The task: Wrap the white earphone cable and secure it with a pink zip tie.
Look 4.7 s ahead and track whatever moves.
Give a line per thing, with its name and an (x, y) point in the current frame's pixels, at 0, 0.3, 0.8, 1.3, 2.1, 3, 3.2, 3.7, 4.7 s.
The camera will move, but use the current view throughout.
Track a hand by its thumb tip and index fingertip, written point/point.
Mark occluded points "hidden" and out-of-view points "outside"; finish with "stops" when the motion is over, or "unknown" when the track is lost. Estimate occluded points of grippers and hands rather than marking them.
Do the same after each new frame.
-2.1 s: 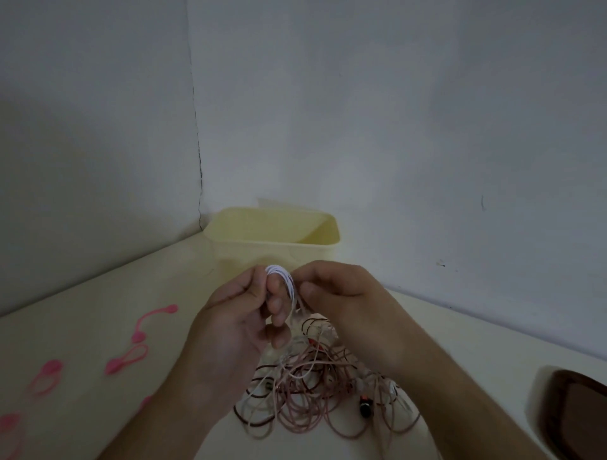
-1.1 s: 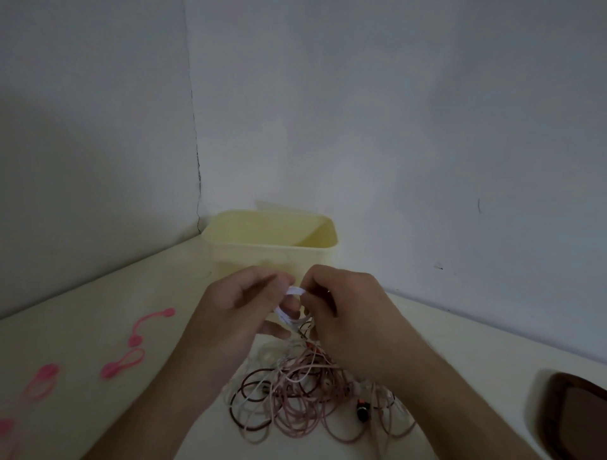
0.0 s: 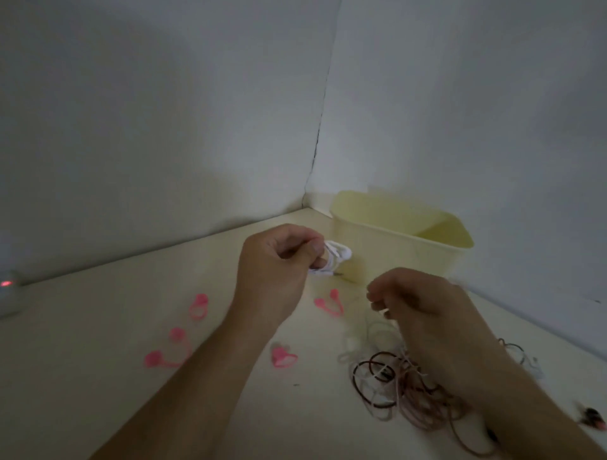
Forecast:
coiled white earphones: (331, 257) (294, 245) (305, 250) (368, 306) (400, 312) (397, 321) (397, 328) (395, 333) (412, 325)
pink cable tie: (329, 304) (333, 295) (338, 280) (395, 296) hidden hidden hidden hidden (429, 298)
left hand: (314, 245)/(320, 243) (282, 235)/(290, 234) (293, 238)/(297, 233) (370, 281)/(377, 277) (389, 299)/(400, 295) (393, 297)/(398, 300) (395, 306)/(403, 297) (389, 302)/(413, 299) (399, 308)/(409, 294)
right hand: (390, 296)/(366, 299) (310, 285)/(293, 272) (344, 270)/(342, 275) (391, 292)/(402, 299) (400, 297)/(397, 279) (396, 310)/(403, 311) (395, 312)/(400, 308) (398, 288)/(404, 300) (432, 284)/(432, 294)

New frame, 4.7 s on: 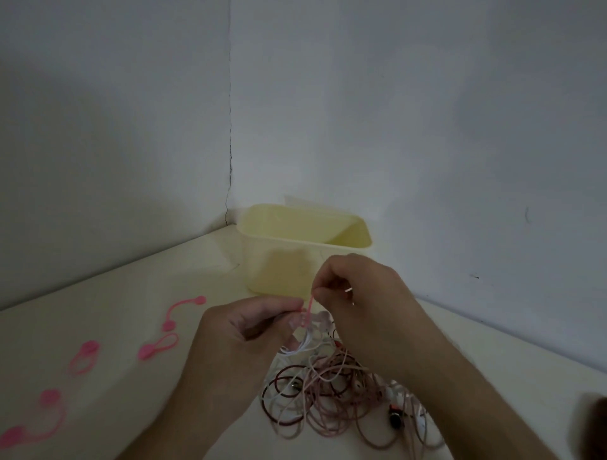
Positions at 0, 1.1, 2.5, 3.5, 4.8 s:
coiled white earphones: (305, 335) (305, 335) (311, 325) (292, 311) (294, 326)
pink cable tie: (309, 307) (308, 315) (301, 302) (282, 299) (296, 300)
left hand: (294, 320)/(300, 304) (301, 323)/(306, 312) (299, 320)/(297, 308) (280, 305)/(281, 294) (287, 311)/(282, 287)
right hand: (321, 291)/(318, 301) (313, 298)/(314, 309) (310, 300)/(305, 303) (293, 309)/(288, 297) (302, 289)/(305, 290)

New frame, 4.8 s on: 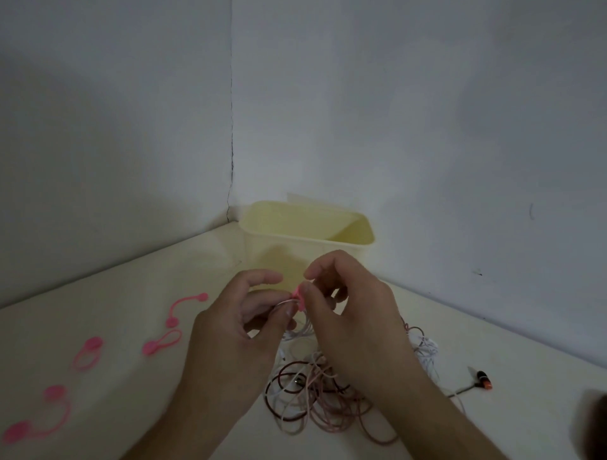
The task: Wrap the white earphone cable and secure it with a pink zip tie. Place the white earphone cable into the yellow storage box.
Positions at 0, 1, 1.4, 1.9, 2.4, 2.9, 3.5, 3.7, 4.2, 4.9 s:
coiled white earphones: (297, 322) (302, 332) (308, 331) (312, 323) (324, 291) (374, 248) hidden hidden hidden hidden
pink cable tie: (300, 297) (304, 298) (312, 299) (308, 296) (343, 272) (398, 241) hidden hidden hidden hidden
yellow storage box: (305, 243) (305, 243) (305, 243) (305, 243) (305, 243) (317, 251) (315, 265) (308, 257) (307, 246) (307, 246)
tangle of pink and dark earphones: (322, 394) (322, 394) (322, 394) (322, 394) (322, 394) (322, 394) (322, 394) (322, 394) (322, 394) (375, 383)
left hand: (290, 308)/(286, 284) (296, 312)/(292, 295) (302, 314)/(302, 310) (302, 314)/(301, 309) (278, 280)/(285, 260) (302, 259)/(292, 262) (300, 273)/(293, 268) (293, 259)/(283, 253) (356, 349)/(356, 349) (351, 384)/(361, 367)
right hand: (305, 286)/(309, 286) (303, 302)/(304, 304) (312, 293)/(314, 307) (311, 291)/(307, 304) (344, 265)/(338, 286) (396, 243)/(396, 226) (383, 253)/(368, 255) (403, 248)/(384, 246) (458, 320)/(444, 327) (452, 232)/(440, 214)

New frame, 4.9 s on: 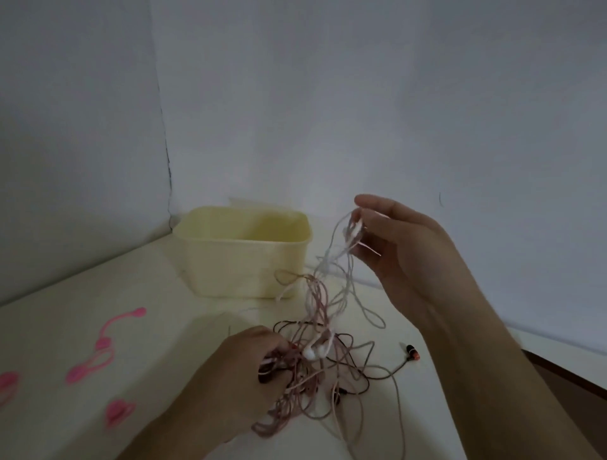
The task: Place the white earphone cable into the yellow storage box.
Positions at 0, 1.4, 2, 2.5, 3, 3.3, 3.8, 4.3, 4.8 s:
loose white earphones: (341, 251) (265, 305) (266, 283) (255, 301) (260, 287) (256, 290) (265, 296) (265, 272) (267, 276)
tangle of pink and dark earphones: (311, 370) (286, 374) stops
left hand: (290, 375)/(298, 358) (253, 291)/(275, 300) (229, 290)/(245, 296) (236, 291)/(252, 299) (255, 293)/(269, 289) (245, 291)/(262, 289) (248, 292)/(260, 287) (238, 289)/(260, 289) (256, 302)/(265, 273)
right hand: (362, 223)/(352, 207) (269, 288)/(267, 271) (334, 239)/(319, 224) (306, 259)/(285, 248) (264, 299)/(261, 287) (287, 271)/(284, 283) (273, 296)/(258, 300) (299, 259)/(285, 283) (295, 278)/(281, 291)

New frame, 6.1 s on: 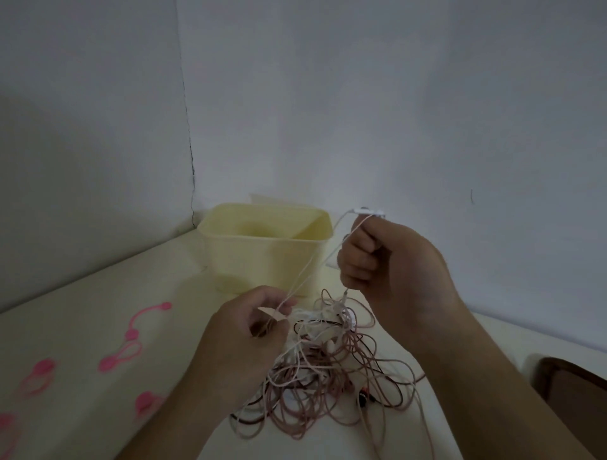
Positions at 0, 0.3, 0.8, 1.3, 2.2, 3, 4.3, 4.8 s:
loose white earphones: (322, 248) (326, 228) (300, 246) (299, 256) (299, 254) (276, 277) (306, 224) (315, 224)
left hand: (286, 320)/(298, 308) (242, 278)/(258, 301) (264, 290)/(268, 317) (259, 283)/(253, 312) (252, 290)/(268, 297) (282, 299)/(304, 305) (207, 265)/(224, 256) (204, 256)/(222, 251)
right hand: (359, 240)/(378, 250) (395, 219)/(404, 239) (344, 237)/(325, 278) (380, 278)/(361, 284) (359, 252)/(344, 258) (301, 261)/(306, 286) (392, 189)/(367, 247) (395, 193)/(356, 271)

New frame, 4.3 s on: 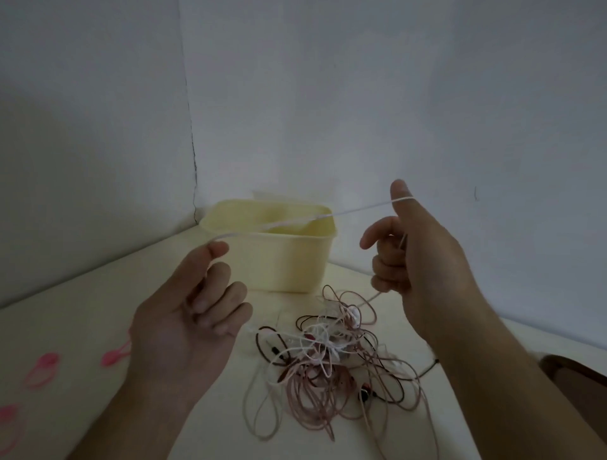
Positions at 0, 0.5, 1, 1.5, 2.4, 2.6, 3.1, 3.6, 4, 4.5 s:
loose white earphones: (308, 219) (317, 219) (320, 227) (340, 241) (345, 239) (299, 236) (290, 298) (391, 250) (397, 192) (377, 218)
tangle of pink and dark earphones: (329, 365) (329, 365) (329, 365) (329, 365) (326, 364) (324, 360) (314, 371) (329, 358) (326, 359) (324, 363)
left hand: (209, 260)/(226, 250) (206, 251)/(223, 246) (220, 261)/(235, 258) (222, 262)/(231, 266) (298, 313)/(312, 303) (281, 286)/(290, 279) (290, 290)/(297, 270) (304, 294)/(304, 288) (300, 312)/(309, 306) (296, 295)/(285, 248)
right hand: (395, 184)/(369, 243) (398, 189)/(358, 266) (405, 184)/(317, 220) (414, 189)/(370, 160) (387, 181)/(313, 260) (341, 269)/(311, 245) (303, 279)/(283, 276) (365, 212)/(352, 216) (394, 192)/(380, 191) (345, 219)/(332, 228)

